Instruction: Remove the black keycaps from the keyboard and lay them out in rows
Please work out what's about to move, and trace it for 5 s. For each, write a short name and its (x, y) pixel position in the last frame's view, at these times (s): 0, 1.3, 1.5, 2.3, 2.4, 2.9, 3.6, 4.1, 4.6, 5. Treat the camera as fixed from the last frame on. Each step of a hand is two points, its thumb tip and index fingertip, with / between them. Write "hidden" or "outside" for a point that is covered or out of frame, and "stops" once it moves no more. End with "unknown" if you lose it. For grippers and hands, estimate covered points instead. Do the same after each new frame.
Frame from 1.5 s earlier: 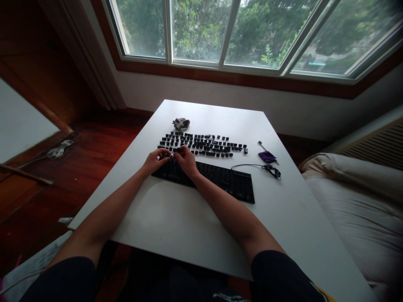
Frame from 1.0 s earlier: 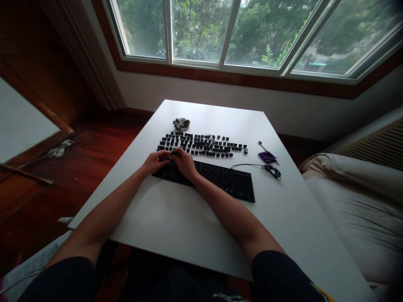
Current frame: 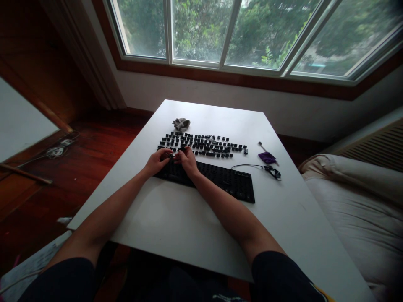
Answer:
wire keycap puller: (181, 151) (177, 155) (177, 155) (180, 151) (180, 151) (181, 151) (186, 157) (186, 157) (180, 161) (177, 164)
small black keycap: (171, 155) (169, 156) (169, 155) (171, 153) (172, 153) (159, 147) (164, 151) (164, 151) hidden hidden
left hand: (170, 160)/(172, 152) (169, 160)/(172, 152) (170, 160)/(173, 153) (170, 158)/(174, 151) (170, 158)/(173, 151) (162, 150)/(162, 146) (163, 153)/(166, 149) (164, 153)/(166, 150) (168, 155)/(170, 153) (175, 162)/(176, 160)
right hand: (179, 150)/(183, 150) (180, 150)/(182, 151) (180, 150)/(182, 151) (181, 149)/(183, 150) (181, 148)/(184, 150) (178, 155)/(179, 154) (186, 159)/(186, 158) (185, 159)/(186, 159) (179, 166)/(180, 165) (174, 173)/(173, 172)

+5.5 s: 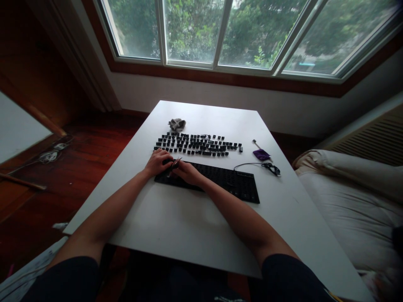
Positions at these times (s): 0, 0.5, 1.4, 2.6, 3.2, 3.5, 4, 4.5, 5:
wire keycap puller: (176, 164) (186, 153) (187, 152) hidden (187, 158) stops
small black keycap: (170, 172) (176, 158) (178, 157) (175, 161) (162, 149) (166, 149) (166, 150) stops
left hand: (172, 163)/(173, 160) (175, 162)/(177, 155) (174, 159)/(179, 154) (179, 165)/(179, 160) (162, 151)/(164, 144) (165, 152)/(168, 149) (166, 152)/(170, 150) stops
right hand: (173, 171)/(173, 169) (184, 154)/(187, 154) (185, 154)/(189, 154) unknown

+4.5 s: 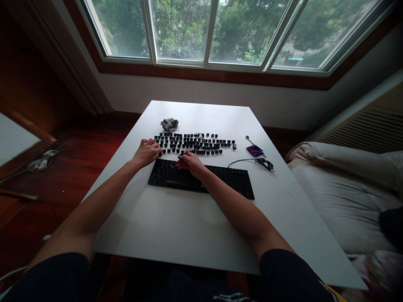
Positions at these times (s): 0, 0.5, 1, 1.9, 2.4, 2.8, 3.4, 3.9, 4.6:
wire keycap puller: (179, 157) (180, 157) (180, 157) (186, 155) (187, 167) (186, 174) (179, 178) (185, 180) (197, 173)
black spacebar keycap: (178, 183) (178, 183) (178, 183) (178, 183) (178, 183) (178, 183) (177, 187) (176, 185) (181, 165)
left hand: (159, 156)/(163, 155) (160, 154)/(163, 154) (161, 156)/(161, 154) (173, 186)/(171, 181) (174, 187)/(172, 183) (175, 188)/(172, 183) (175, 188)/(174, 184) (175, 187)/(174, 184) (171, 165)/(170, 162)
right hand: (178, 157)/(183, 155) (179, 157)/(183, 155) (179, 157)/(183, 155) (186, 153)/(186, 151) (187, 168)/(186, 169) (184, 172)/(187, 171) (178, 188)/(179, 185) (183, 182)/(184, 181) (195, 177)/(194, 173)

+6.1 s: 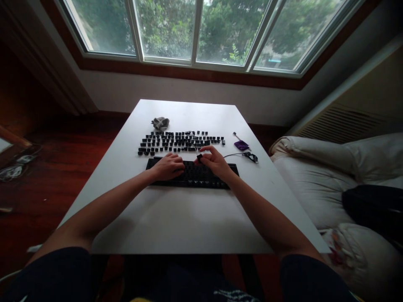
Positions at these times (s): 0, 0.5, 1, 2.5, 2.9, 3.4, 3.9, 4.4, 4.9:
wire keycap puller: (200, 157) (199, 165) (190, 175) (202, 148) (199, 150) stops
left hand: (183, 171)/(183, 170) (186, 185)/(186, 179) (186, 185)/(186, 179) (189, 157)/(191, 157) (187, 152)/(188, 157) (189, 160)/(192, 156) (190, 160)/(189, 158) (190, 160)/(189, 158) (188, 161)/(190, 155)
right hand: (201, 160)/(200, 154) (197, 169)/(199, 166) (192, 181)/(189, 181) (196, 153)/(200, 152) (194, 153)/(199, 152) (197, 152)/(200, 152) (198, 152)/(201, 152) stops

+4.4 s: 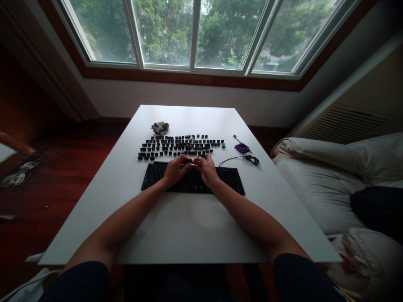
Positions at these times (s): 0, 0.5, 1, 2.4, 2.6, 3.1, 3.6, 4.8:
wire keycap puller: (199, 158) (200, 156) (209, 152) (196, 158) (196, 158) (196, 158) (213, 151) (211, 152)
black spacebar keycap: (161, 163) (161, 163) (161, 163) (161, 163) (161, 163) (161, 163) (161, 163) (170, 163)
small black keycap: (190, 161) (188, 161) hidden (187, 157) (187, 157) (183, 155) (189, 157) (185, 159)
left hand: (189, 165)/(188, 162) (187, 165)/(190, 160) (194, 178)/(200, 176) (186, 157)/(188, 155) (186, 157)/(188, 157) (182, 156)/(184, 157) (191, 158)/(192, 157) (170, 163)/(171, 163)
right hand: (199, 157)/(204, 157) (198, 157)/(202, 157) (207, 151)/(211, 153) (194, 162)/(196, 159) (195, 161)/(197, 159) (195, 160)/(199, 158) (213, 152)/(215, 153) (209, 154)/(211, 154)

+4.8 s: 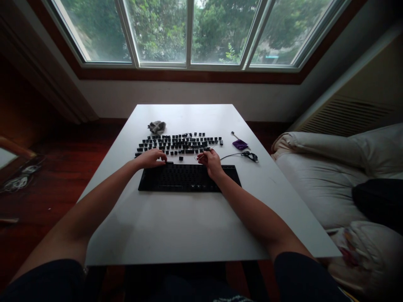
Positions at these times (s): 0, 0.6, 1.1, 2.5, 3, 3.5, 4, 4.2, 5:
wire keycap puller: (205, 150) (206, 150) (205, 150) (206, 149) (196, 152) (189, 166) (190, 172) (195, 167) (199, 146)
small black keycap: hidden hidden hidden hidden hidden hidden (189, 182) (190, 179) (190, 153)
left hand: (165, 163)/(167, 162) (167, 160)/(169, 161) (167, 164)/(169, 162) (171, 157)/(173, 156) (184, 191)/(191, 174) (182, 189)/(188, 172) (186, 188)/(189, 174) (187, 186)/(188, 178) (188, 155)/(192, 156)
right hand: (204, 152)/(206, 152) (203, 151)/(206, 152) (203, 152)/(206, 152) (204, 151)/(206, 151) (196, 153)/(199, 153) (189, 175)/(188, 173) (191, 178)/(189, 176) (193, 172)/(193, 170) (197, 151)/(199, 149)

